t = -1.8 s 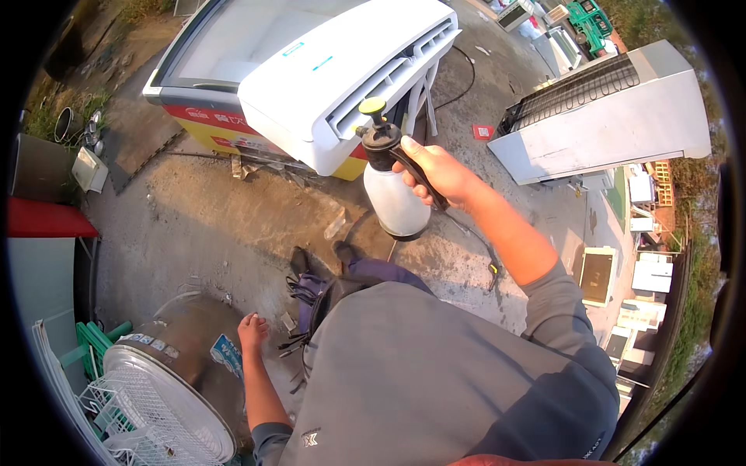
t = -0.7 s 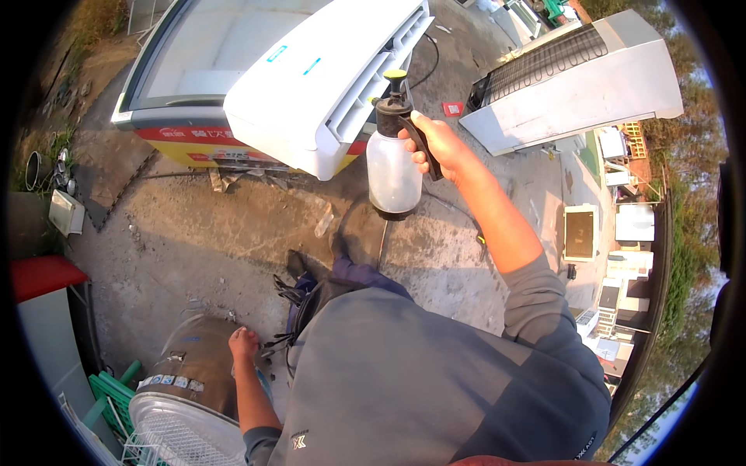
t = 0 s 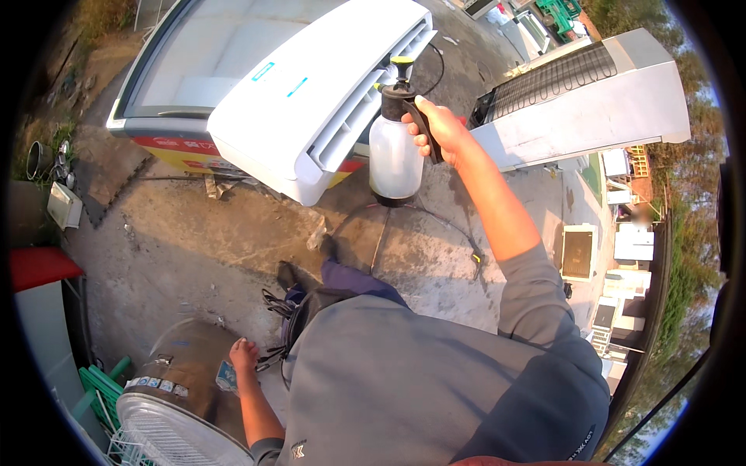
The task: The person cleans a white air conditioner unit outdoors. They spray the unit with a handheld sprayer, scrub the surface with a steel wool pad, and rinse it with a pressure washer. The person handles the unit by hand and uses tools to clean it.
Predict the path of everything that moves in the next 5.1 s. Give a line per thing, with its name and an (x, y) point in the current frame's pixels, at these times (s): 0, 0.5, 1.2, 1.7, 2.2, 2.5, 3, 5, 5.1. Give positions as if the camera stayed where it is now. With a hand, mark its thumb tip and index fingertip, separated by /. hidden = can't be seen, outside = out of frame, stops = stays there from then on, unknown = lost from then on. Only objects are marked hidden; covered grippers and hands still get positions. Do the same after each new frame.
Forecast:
white pump sprayer with black handle: (396, 140) (415, 118) (423, 98) (424, 87) (429, 81) (433, 71) (438, 66) (359, 228) (357, 239)
left hand: (244, 339)/(244, 337) (260, 339)/(261, 338) (260, 332)/(261, 331) (267, 333)/(267, 332) (271, 328)/(271, 328) (266, 326)/(266, 325) (274, 338)/(274, 336) (214, 364)/(213, 368) (213, 350)/(215, 350)
right hand: (418, 96)/(407, 119) (437, 78)/(427, 98) (442, 61)/(434, 79) (444, 53)/(435, 69) (450, 47)/(440, 62) (453, 37)/(445, 52) (452, 28)/(445, 43) (353, 239)/(338, 248) (350, 251)/(336, 260)

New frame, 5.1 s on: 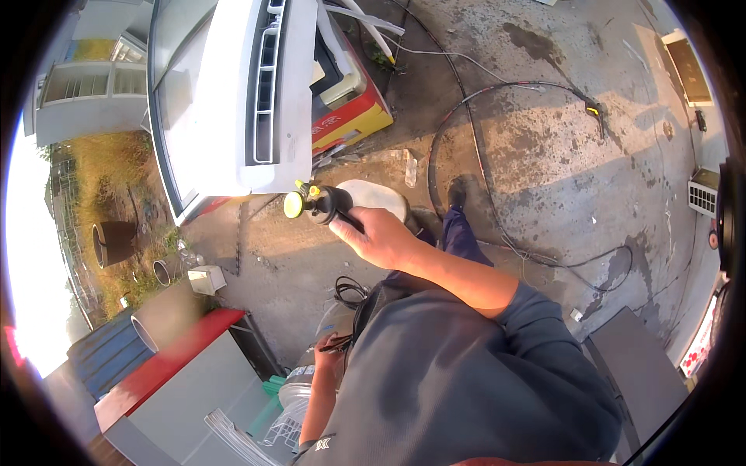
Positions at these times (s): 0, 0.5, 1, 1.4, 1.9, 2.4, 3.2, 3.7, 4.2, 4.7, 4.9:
white pump sprayer with black handle: (352, 203) (363, 192) (365, 141) (374, 179) (378, 152) (348, 92) (358, 21) (351, 15) (384, 101) (415, 165) (409, 194)
left hand: (333, 334)/(338, 332) (345, 336)/(347, 332) (374, 364)/(369, 351) (384, 358)/(384, 350) (383, 350)/(384, 347) (380, 340)/(381, 336) (420, 278)/(423, 278) (336, 178)/(342, 165) (376, 302)/(375, 284) (447, 329)/(452, 327) (460, 331)/(463, 330)
right hand: (334, 226)/(349, 231) (339, 217)/(358, 226) (339, 161)/(359, 173) (357, 204)/(378, 206) (354, 176)/(377, 187) (333, 96)/(341, 118) outside/(356, 13) outside (362, 44)/(393, 78) (405, 123)/(426, 147) (404, 164)/(422, 180)

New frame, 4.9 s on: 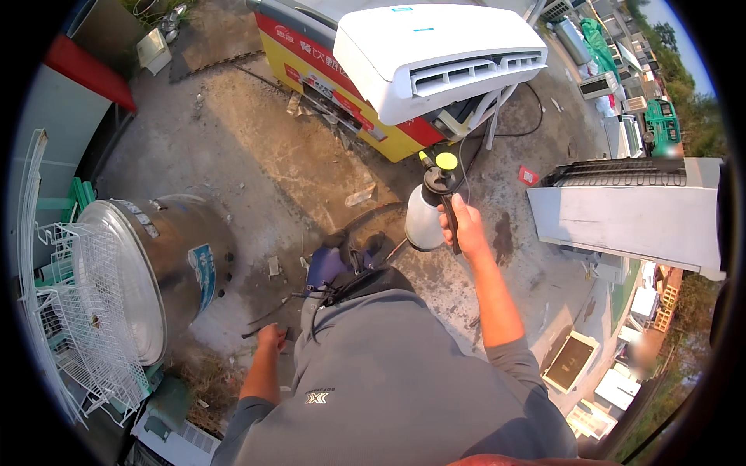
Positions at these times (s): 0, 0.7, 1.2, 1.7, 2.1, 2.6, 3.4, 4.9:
white pump sprayer with black handle: (429, 207) (368, 140) (418, 228) (471, 316) (481, 327) (566, 239) (555, 126) (556, 53)
left hand: (276, 324)/(277, 326) (244, 282)/(246, 282) (263, 262)/(264, 264) (346, 270)/(346, 273) (349, 248)/(348, 250) (406, 170)/(402, 174) (507, 241)/(511, 245) (549, 206)/(550, 207)
right hand: (458, 194)/(440, 211) (370, 122)/(362, 145) (425, 213)/(410, 228) (485, 308)/(470, 314) (506, 325)/(489, 328) (584, 249)/(570, 248) (563, 130)/(556, 135) (568, 59)/(564, 68)

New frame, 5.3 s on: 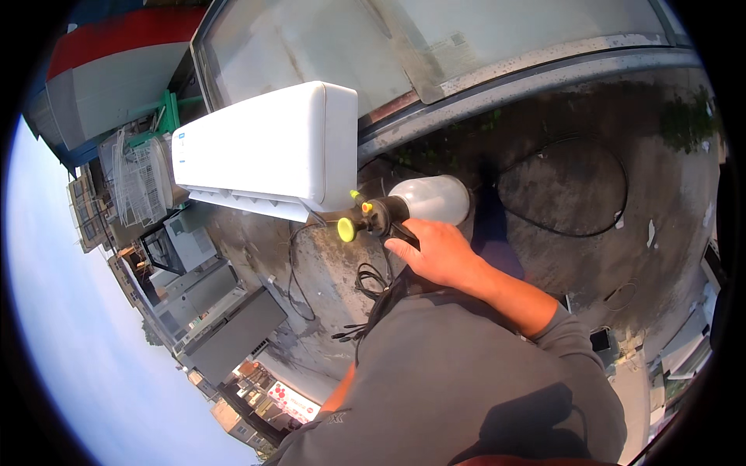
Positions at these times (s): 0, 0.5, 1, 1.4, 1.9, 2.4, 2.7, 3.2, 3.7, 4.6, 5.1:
white pump sprayer with black handle: (414, 206) (392, 226) (389, 217) (341, 192) (302, 264) (314, 364) (329, 359) (330, 359) (371, 405) (436, 425) (489, 420)
left hand: (369, 336)/(376, 338) (434, 333)/(441, 331) (425, 326)/(429, 322) (410, 344)/(414, 339) (444, 348)/(448, 348) (426, 339)/(427, 336) (423, 357)/(424, 355) (423, 379)/(423, 377) (412, 381)/(411, 379) (428, 402)/(427, 399) (418, 423)/(416, 422)
right hand: (389, 245)/(410, 240) (413, 214)/(430, 225) (341, 224)/(365, 228) (279, 200)/(300, 205) (293, 251)/(295, 251) (314, 338)/(313, 337) (325, 337)/(324, 335) (343, 337)/(341, 336) (367, 386)/(365, 384) (430, 410)/(428, 408) (482, 407)/(482, 406)

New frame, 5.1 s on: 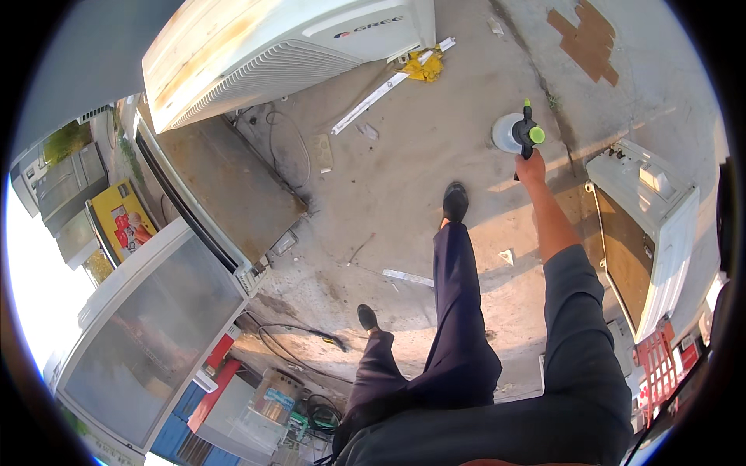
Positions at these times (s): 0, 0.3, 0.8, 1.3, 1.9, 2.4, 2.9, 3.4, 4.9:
white pump sprayer with black handle: (515, 133) (495, 89) (496, 97) stops
left hand: (343, 397)/(346, 396) (361, 417)/(366, 417) (395, 408)/(401, 407) (262, 390)/(260, 383) (249, 411)/(247, 403) (390, 400)/(393, 395) (359, 389)/(364, 383) (346, 392)/(349, 386) outside
right hand: (517, 155)/(525, 152) (510, 117)/(516, 120) (484, 233)/(486, 232) (296, 373)/(300, 367) (242, 369)/(246, 372) (278, 305)/(283, 303) (271, 323)/(274, 319) (242, 323)/(241, 323) (392, 391)/(389, 388)

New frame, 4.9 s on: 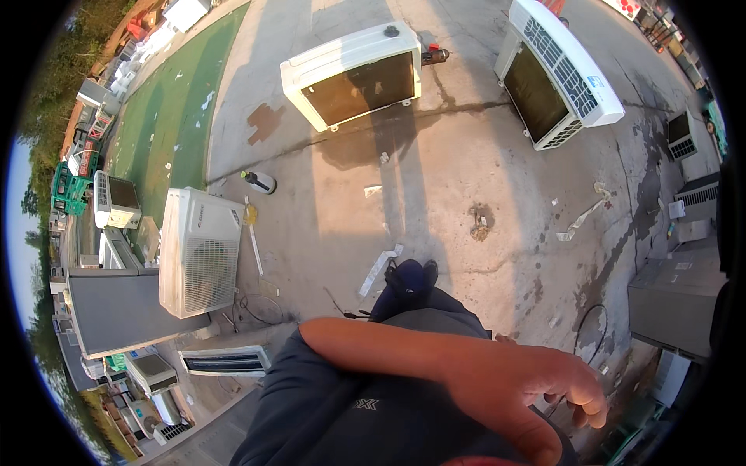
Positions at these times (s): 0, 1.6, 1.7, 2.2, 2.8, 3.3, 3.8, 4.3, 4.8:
steel wool pad: (392, 31) (395, 43) (395, 38) (398, 113) (397, 154) (363, 384) (406, 371) (423, 433) outside
left hand: outside/(595, 423) (483, 249)/(487, 254) (510, 225)/(512, 230) (549, 202)/(551, 205) (532, 278)/(531, 274) (543, 305)/(541, 302) (556, 361)/(555, 357) (558, 429)/(557, 424) (544, 441)/(544, 436)
right hand: (496, 334)/(494, 337) (402, 46)/(404, 40) (395, 38)/(398, 35) (399, 113)/(399, 107) (397, 155)/(393, 147) (363, 387)/(355, 380) (406, 376)/(399, 367) (424, 437)/(418, 431) outside

